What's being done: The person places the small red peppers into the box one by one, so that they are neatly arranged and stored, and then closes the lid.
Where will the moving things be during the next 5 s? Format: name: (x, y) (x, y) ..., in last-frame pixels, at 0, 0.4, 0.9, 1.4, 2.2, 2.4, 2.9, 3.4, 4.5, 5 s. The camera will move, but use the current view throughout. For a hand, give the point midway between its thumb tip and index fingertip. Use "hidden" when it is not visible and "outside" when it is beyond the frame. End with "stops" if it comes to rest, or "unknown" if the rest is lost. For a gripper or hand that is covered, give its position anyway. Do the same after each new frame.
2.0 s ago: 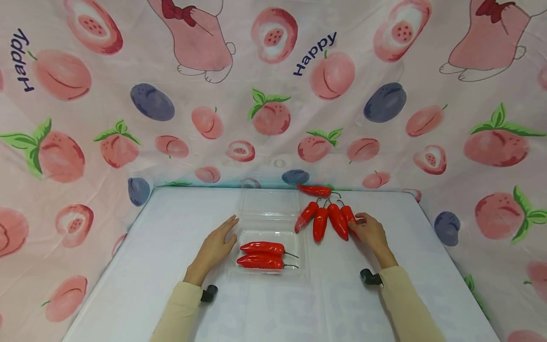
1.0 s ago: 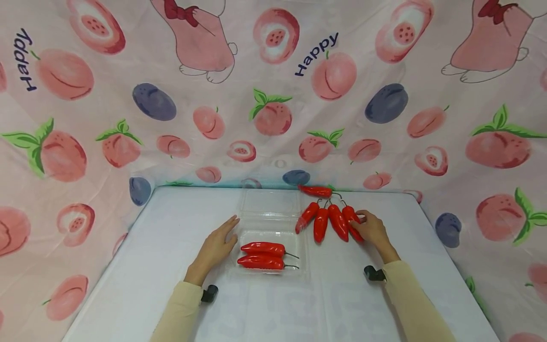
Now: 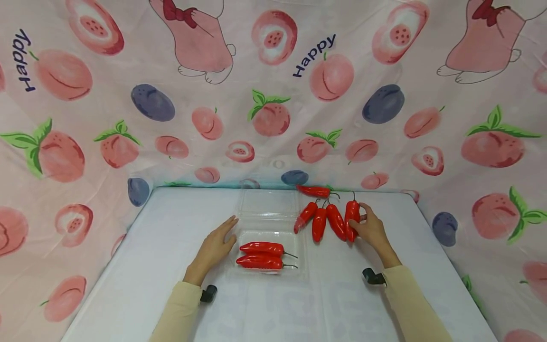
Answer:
red chili pepper: (352, 220) (352, 221) (352, 220) (350, 220) (341, 218) (339, 218) (335, 218) (330, 216) (314, 219) (304, 221)
right hand: (357, 212) (357, 213) (357, 210) (349, 210) (342, 213) (341, 213) (340, 211) (336, 217) (320, 221) (312, 224)

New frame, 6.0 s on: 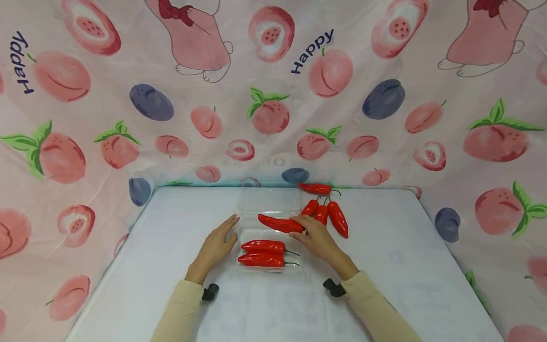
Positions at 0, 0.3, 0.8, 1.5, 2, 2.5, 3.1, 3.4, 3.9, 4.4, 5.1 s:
red chili pepper: (282, 224) (277, 225) (270, 229) (267, 233) stops
right hand: (290, 227) (287, 227) (280, 230) (277, 234) (277, 234) (277, 232) (283, 229) (289, 227) (302, 225) (314, 225) (330, 217)

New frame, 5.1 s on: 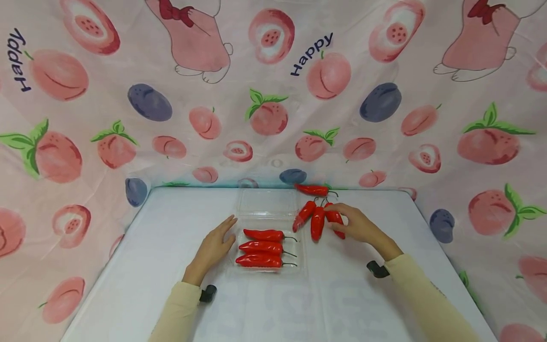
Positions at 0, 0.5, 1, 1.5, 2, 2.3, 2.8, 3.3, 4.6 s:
right hand: (328, 218) (337, 214) (338, 214) (337, 215) (336, 216) (335, 217) (334, 218) (335, 222) (339, 230)

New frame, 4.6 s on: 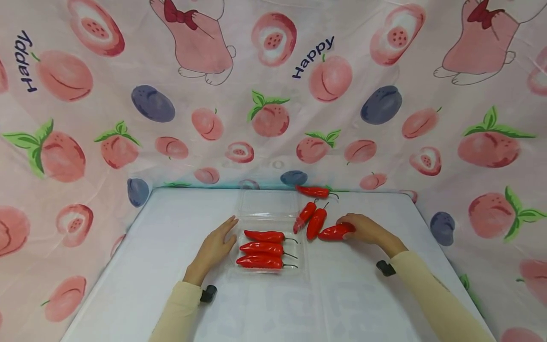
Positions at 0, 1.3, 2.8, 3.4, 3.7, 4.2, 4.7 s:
red chili pepper: (336, 231) (331, 230) (299, 228) (289, 227) (282, 226) (274, 229) (269, 230)
right hand: (340, 232) (331, 231) (302, 228) (292, 228) (286, 227) (279, 229) (274, 229)

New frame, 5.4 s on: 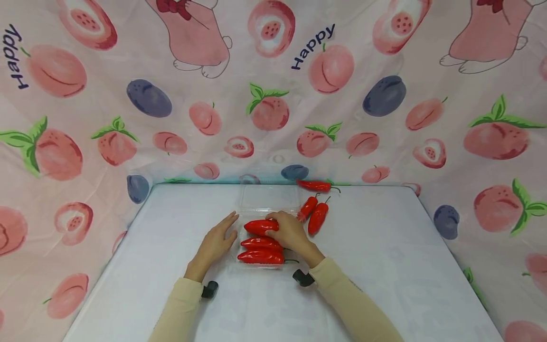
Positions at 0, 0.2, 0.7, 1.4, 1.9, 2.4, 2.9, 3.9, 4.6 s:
right hand: (268, 226) (268, 226) (269, 226) (273, 220) (278, 216) (288, 211) (301, 211) (318, 211) (319, 216)

